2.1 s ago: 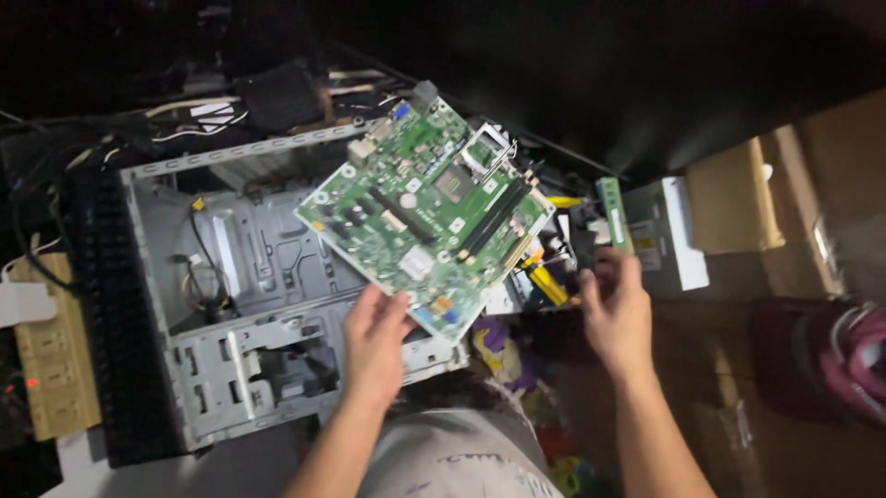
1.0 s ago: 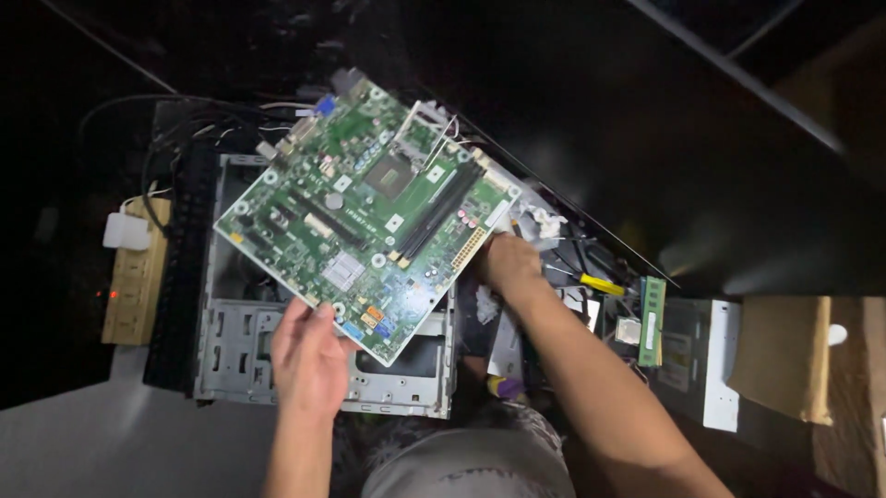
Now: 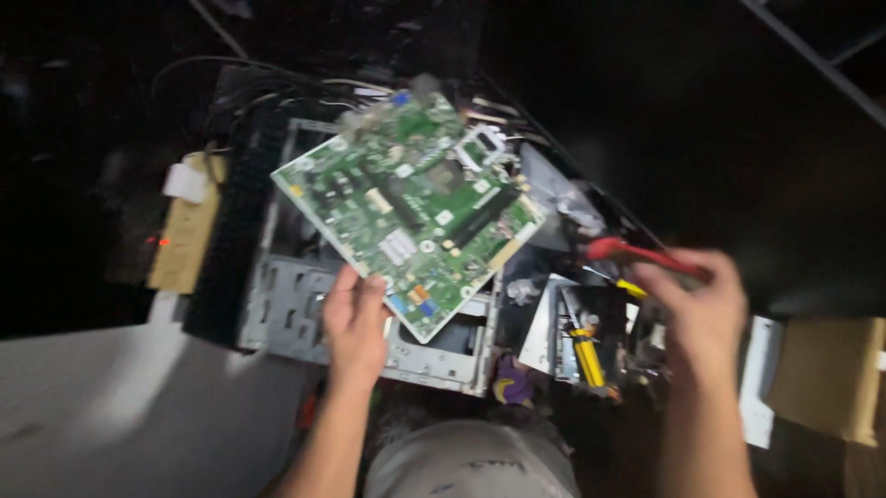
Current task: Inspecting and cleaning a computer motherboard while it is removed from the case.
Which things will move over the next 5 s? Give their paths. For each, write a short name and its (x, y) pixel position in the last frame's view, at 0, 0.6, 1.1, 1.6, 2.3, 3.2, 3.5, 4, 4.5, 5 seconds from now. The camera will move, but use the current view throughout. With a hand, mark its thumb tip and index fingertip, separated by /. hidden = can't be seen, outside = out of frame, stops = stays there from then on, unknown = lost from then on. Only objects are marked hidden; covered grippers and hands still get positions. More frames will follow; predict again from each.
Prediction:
green motherboard: (411, 210) (435, 206) (446, 173) (446, 175) (456, 141) (457, 150) (455, 151) (448, 166) stops
red-handled pliers: (626, 253) (554, 306) (572, 269) (529, 271) (529, 275) (533, 281) (534, 279) (524, 267) (513, 300) (556, 314)
small square silver heatsink: (397, 246) (421, 227) (433, 198) (428, 203) (441, 187) (443, 189) (443, 188) (436, 199) hidden hidden
left hand: (373, 279)/(378, 261) (384, 241)/(398, 244) (406, 200)/(398, 226) (405, 200)/(386, 214) (422, 229)/(419, 202) (427, 256)/(413, 195) (422, 257)/(410, 191) (412, 266)/(411, 196) (408, 260)/(399, 195) (406, 259)/(400, 199)
right hand: (640, 270)/(669, 257) (593, 369)/(532, 333) (547, 310)/(571, 292) (553, 322)/(551, 274) (539, 300)/(542, 263) (576, 302)/(569, 271) (584, 310)/(575, 270) (586, 311)/(565, 270) (575, 334)/(548, 290) (585, 347)/(588, 321)

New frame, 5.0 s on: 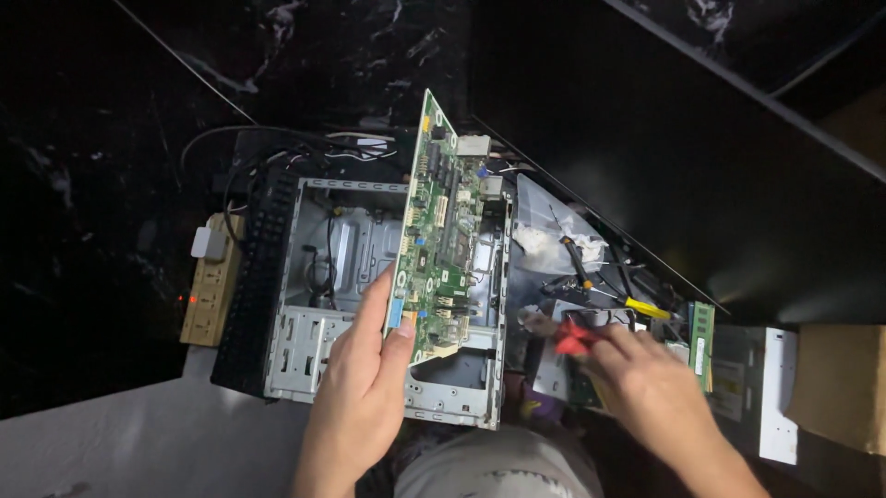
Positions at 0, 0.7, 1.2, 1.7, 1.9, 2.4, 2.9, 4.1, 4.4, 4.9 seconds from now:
green motherboard: (440, 232) (438, 239) (421, 220) (418, 223) (415, 227) (421, 266) (458, 291) (461, 280) stops
red-handled pliers: (573, 338) (564, 232) (567, 240) stops
small square silver heatsink: hidden hidden hidden hidden (550, 236) (605, 311) (612, 329) (511, 316) stops
left hand: (409, 320)/(400, 262) (409, 317)/(391, 266) (380, 307)/(371, 255) (372, 307)/(366, 252) (373, 310)/(362, 264) (358, 340)/(351, 295) (376, 352)/(376, 316) (384, 331)/(358, 298) (405, 330)/(394, 294) (413, 333)/(397, 294)
right hand: (598, 376)/(598, 349) (567, 264)/(582, 238) (556, 263)/(548, 240) (532, 248)/(540, 250) (551, 253)/(548, 254) (607, 330)/(599, 323) (616, 356)/(605, 345) (508, 331)/(512, 322) stops

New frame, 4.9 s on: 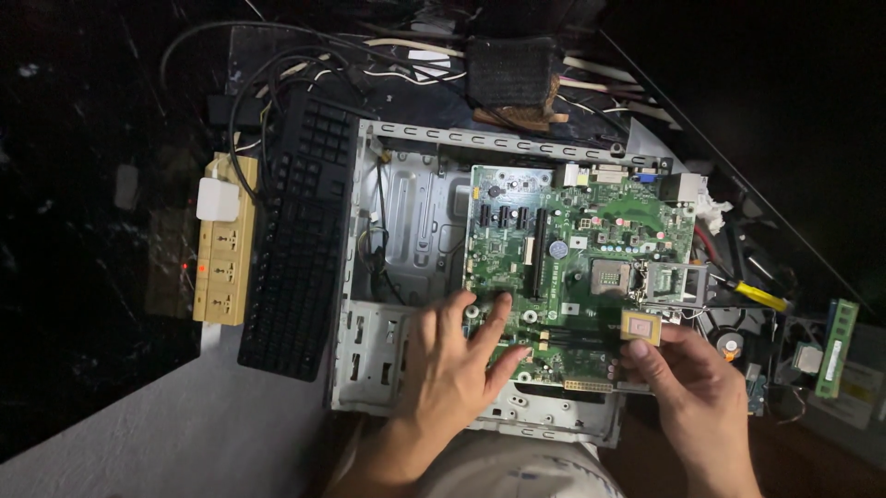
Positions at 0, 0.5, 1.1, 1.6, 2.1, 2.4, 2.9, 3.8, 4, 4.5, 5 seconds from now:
small square silver heatsink: (640, 328) (631, 334) (651, 385) (710, 442) (712, 465) (629, 438) (589, 427) (652, 385) (661, 383) (685, 425) (634, 469)
small black brush: hidden hidden hidden hidden hidden hidden hidden (806, 357) (786, 354) (765, 355) (671, 463)
left hand: (523, 348)/(503, 298) (523, 359)/(503, 305) (675, 403)/(665, 367) (744, 478)/(730, 432) (697, 481)/(702, 446) (609, 465)/(607, 428) (591, 462)/(582, 384) (651, 417)/(661, 368) (659, 412)/(664, 366) (690, 452)/(683, 408) (631, 478)/(634, 451)
right hand: (639, 348)/(637, 330) (632, 354)/(627, 341) (646, 410)/(636, 387) (706, 464)/(685, 437) (716, 488)/(691, 468) (659, 445)/(636, 419) (586, 484)/(625, 464) (818, 381)/(833, 379) (768, 371)/(793, 373) (772, 386)/(788, 379) outside

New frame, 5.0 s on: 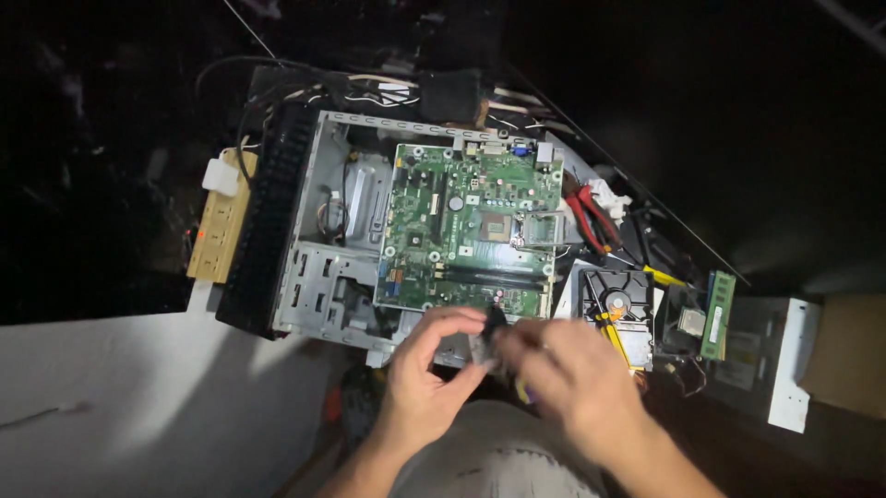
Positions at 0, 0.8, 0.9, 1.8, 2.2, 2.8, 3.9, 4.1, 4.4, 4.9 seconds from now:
small square silver heatsink: (483, 350) (488, 347) (489, 344) (510, 352) (515, 350) (532, 360) (489, 349) (443, 329) (351, 275) (558, 339)
small black brush: (496, 328) (537, 310) (550, 325) (542, 358) (531, 355) (550, 353) (509, 348) (477, 337) (503, 343) (608, 347)
left hand: (485, 362)/(479, 330) (490, 365)/(479, 330) (496, 364)/(483, 328) (515, 366)/(515, 338) (521, 363)/(519, 330) (535, 381)/(533, 338) (494, 375)/(484, 333) (448, 350)/(433, 313) (355, 285)/(344, 252) (553, 364)/(552, 319)
right hand: (522, 388)/(499, 347) (555, 346)/(545, 319) (576, 335)/(578, 319) (530, 373)/(535, 356) (532, 368)/(534, 353) (561, 369)/(554, 355) (521, 366)/(519, 348) (491, 353)/(491, 333) (513, 355)/(517, 337) (599, 375)/(610, 351)

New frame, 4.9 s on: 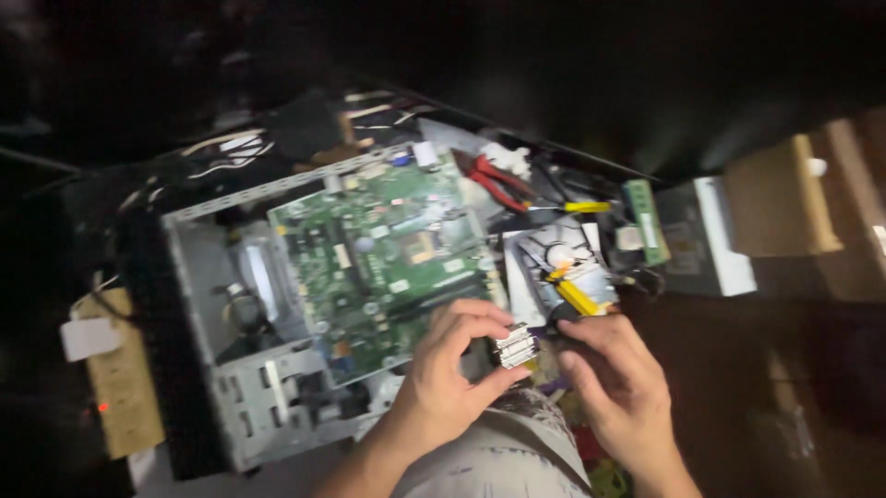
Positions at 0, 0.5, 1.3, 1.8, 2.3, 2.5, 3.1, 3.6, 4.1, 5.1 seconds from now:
green motherboard: (383, 266) (383, 266) (383, 266) (383, 266) (389, 267) (375, 280) (382, 295) (423, 307) (432, 301) (444, 320)
small square silver heatsink: (515, 346) (623, 312) (604, 243) (563, 256) stops
small black brush: (562, 324) (653, 312) (708, 306) (612, 302) (493, 312) (473, 322) (361, 375) (510, 342) (498, 342) (495, 353)
left hand: (522, 373)/(500, 336) (638, 333)/(636, 294) (618, 253)/(602, 237) (364, 327)/(331, 310) (279, 262)/(289, 253) (279, 268)/(299, 268) (281, 295)/(304, 310) (276, 336)/(320, 314) (314, 363)/(341, 350) (344, 366)/(362, 369)
right hand: (568, 355)/(566, 327) (652, 335)/(655, 322) (720, 318)/(710, 303) (624, 313)/(625, 288) (502, 331)/(501, 298) (481, 338)/(479, 304) (400, 346)/(380, 314) (546, 378)/(522, 333) (512, 412)/(442, 375) (512, 447)/(440, 388)

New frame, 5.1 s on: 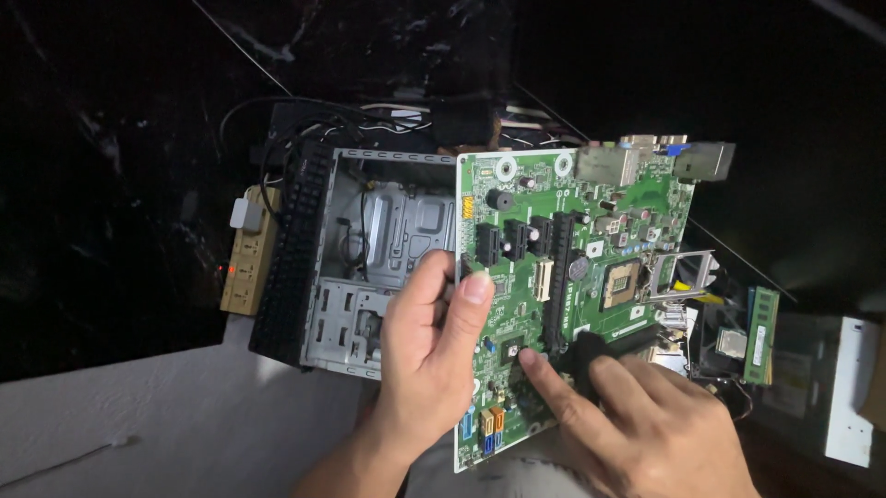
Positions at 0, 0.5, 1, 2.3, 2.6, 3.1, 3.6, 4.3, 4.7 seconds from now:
green motherboard: (568, 293) (568, 296) (565, 294) (534, 259) (518, 251) (526, 239) (517, 249) (515, 233) (519, 238)
small black brush: (588, 354) (586, 351) (587, 344) (544, 332) (546, 308) (580, 307) (534, 321) (603, 260) (727, 227)
left hand: (483, 283)/(489, 296) (494, 283)/(498, 292) (491, 274)/(496, 293) (458, 252)/(469, 271) (452, 250)/(464, 268) (431, 255)/(446, 255) (431, 259)/(444, 265) (424, 256)/(440, 246) (411, 256)/(430, 244)
right hand: (564, 446)/(530, 355) (567, 435)/(529, 354) (568, 406)/(537, 346) (534, 397)/(536, 364) (555, 340)/(567, 310) (604, 335)/(620, 299) (573, 316)/(579, 295) (558, 312)/(597, 280) (677, 265)/(714, 238)

